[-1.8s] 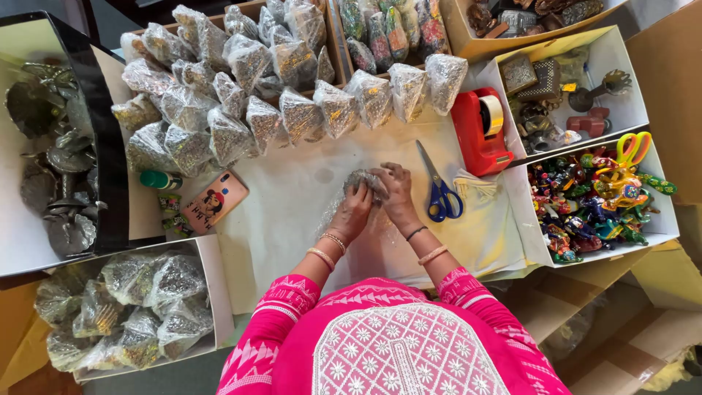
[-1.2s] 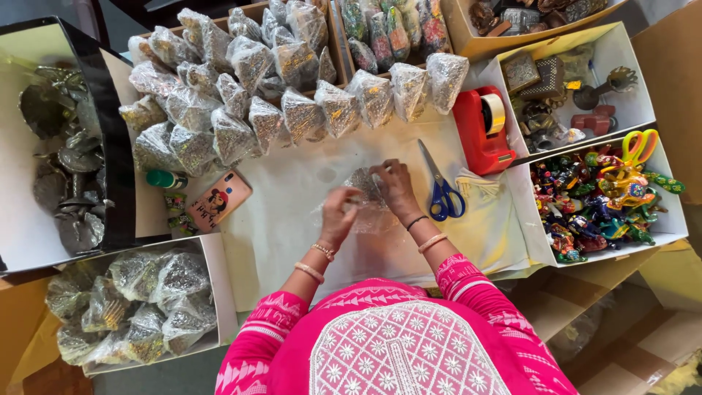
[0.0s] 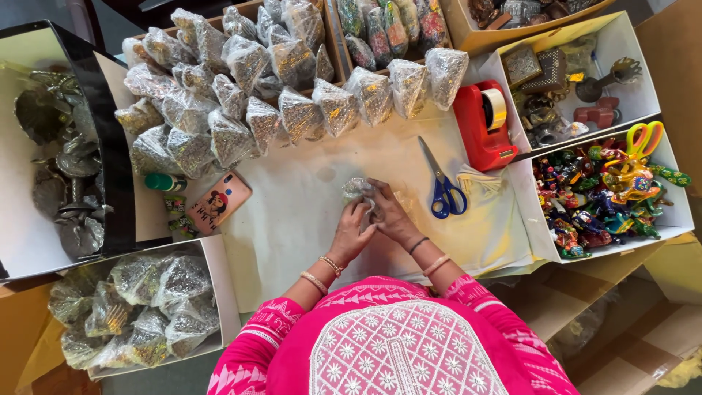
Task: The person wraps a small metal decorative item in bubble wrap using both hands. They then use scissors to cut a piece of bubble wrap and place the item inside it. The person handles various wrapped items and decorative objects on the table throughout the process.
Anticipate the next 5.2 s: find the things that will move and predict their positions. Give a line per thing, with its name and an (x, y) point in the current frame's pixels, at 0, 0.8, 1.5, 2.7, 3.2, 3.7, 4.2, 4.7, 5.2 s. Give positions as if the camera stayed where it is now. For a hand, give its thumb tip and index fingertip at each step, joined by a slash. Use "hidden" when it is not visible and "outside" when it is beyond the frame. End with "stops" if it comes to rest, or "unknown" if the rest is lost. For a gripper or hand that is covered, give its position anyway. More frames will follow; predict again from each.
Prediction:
small metal item in bubble wrap: (360, 194) (363, 197) (370, 200) (376, 201) (377, 205) (368, 201) (366, 203) (381, 206) (385, 206)
left hand: (374, 226)/(369, 205) (355, 198)/(352, 191) (363, 206)/(370, 188) (367, 207)/(370, 183) (371, 204)/(370, 193) (359, 205)/(354, 194) (356, 206)/(348, 202) (372, 214)/(380, 195) (368, 210)/(382, 202)
right hand: (372, 215)/(365, 193) (375, 203)/(372, 195) (378, 204)/(378, 195) (382, 204)/(381, 191) (381, 204)/(385, 197) (380, 200)/(383, 193) (379, 202)/(381, 196) (393, 199)/(391, 193) (399, 191)/(404, 173)

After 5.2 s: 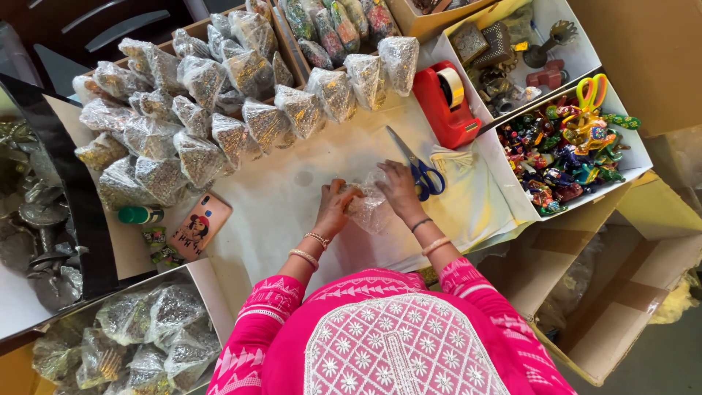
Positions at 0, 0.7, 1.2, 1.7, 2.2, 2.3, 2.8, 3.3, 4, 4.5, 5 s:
left hand: (349, 206)/(361, 196) (350, 200)/(353, 181) (352, 201)/(361, 190) (360, 198)/(361, 191) (359, 204)/(363, 187) (360, 202)/(359, 178) (358, 197)/(361, 186) (362, 198)/(360, 185) (358, 198)/(359, 186) (356, 196)/(361, 181) (362, 210)/(359, 181)
right hand: (377, 183)/(379, 164) (368, 210)/(369, 204) (362, 213)/(360, 201) (364, 207)/(367, 202) (360, 198)/(367, 182) (363, 201)/(364, 186) (360, 193)/(368, 189) (368, 213)/(366, 181) (371, 202)/(369, 191) (359, 203)/(367, 184) (358, 198)/(364, 186)

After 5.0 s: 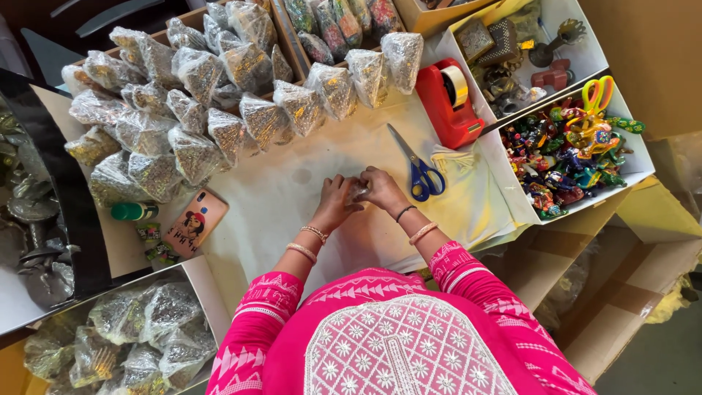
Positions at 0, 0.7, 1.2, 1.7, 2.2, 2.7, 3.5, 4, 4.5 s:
left hand: (360, 210)/(358, 181) (360, 209)/(357, 185) (360, 208)/(355, 186) (360, 208)/(355, 184) (360, 209)/(353, 182) (347, 197)/(351, 182) (352, 210)/(352, 193) (350, 201)/(349, 193) (345, 200)/(349, 191)

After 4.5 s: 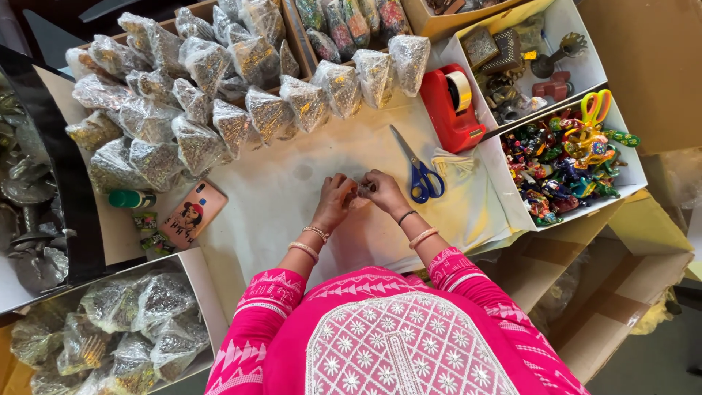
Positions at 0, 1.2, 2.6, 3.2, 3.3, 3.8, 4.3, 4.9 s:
left hand: (349, 198)/(355, 189) (355, 201)/(355, 191) (343, 203)/(346, 183) (358, 206)/(349, 186) (355, 200)/(349, 186) stops
right hand: (359, 192)/(363, 185) (364, 208)/(374, 199) (362, 206)/(352, 193) (348, 192)/(349, 179) (351, 189)/(350, 177) (356, 192)/(352, 179) (354, 189)/(351, 178) (359, 199)/(350, 178)

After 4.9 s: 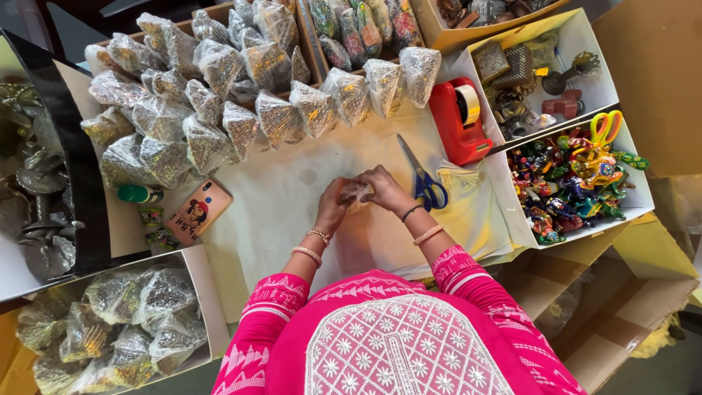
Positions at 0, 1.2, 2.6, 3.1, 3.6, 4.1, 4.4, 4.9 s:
right hand: (363, 201)/(355, 179) (363, 190)/(356, 182) (352, 198)/(353, 191) (350, 193)/(355, 171) (355, 194)/(355, 183) stops

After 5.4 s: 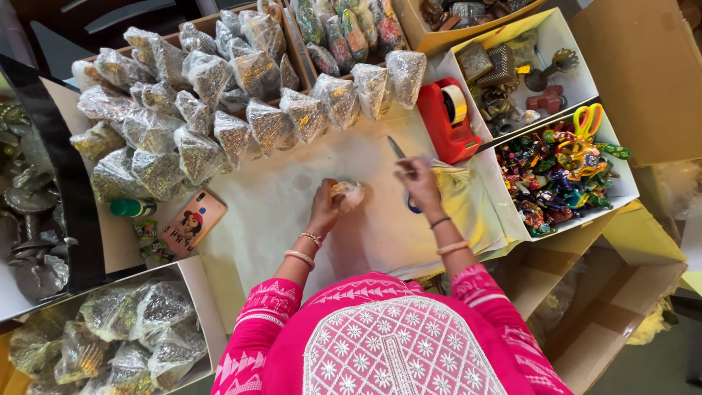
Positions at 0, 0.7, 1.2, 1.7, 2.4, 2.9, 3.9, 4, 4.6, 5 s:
bundle of white strips: (451, 176) (451, 176) (451, 176) (451, 176) (420, 174) (411, 167) (420, 186) stops
piece of clear tape: hidden (470, 139) (468, 132) (477, 155) hidden hidden hidden hidden hidden hidden
left hand: (342, 196)/(335, 183) (337, 190)/(341, 173) (339, 188)/(345, 171) (340, 187)/(344, 171) (334, 195)/(341, 172) stops
right hand: (395, 172)/(399, 163) (477, 141)/(479, 132) (469, 137)/(473, 134) (480, 155)/(481, 155) (418, 182)/(420, 179) (431, 170)/(433, 168) (342, 191)/(343, 189) (343, 189)/(344, 188) (339, 189)/(351, 183) (338, 190)/(355, 179)

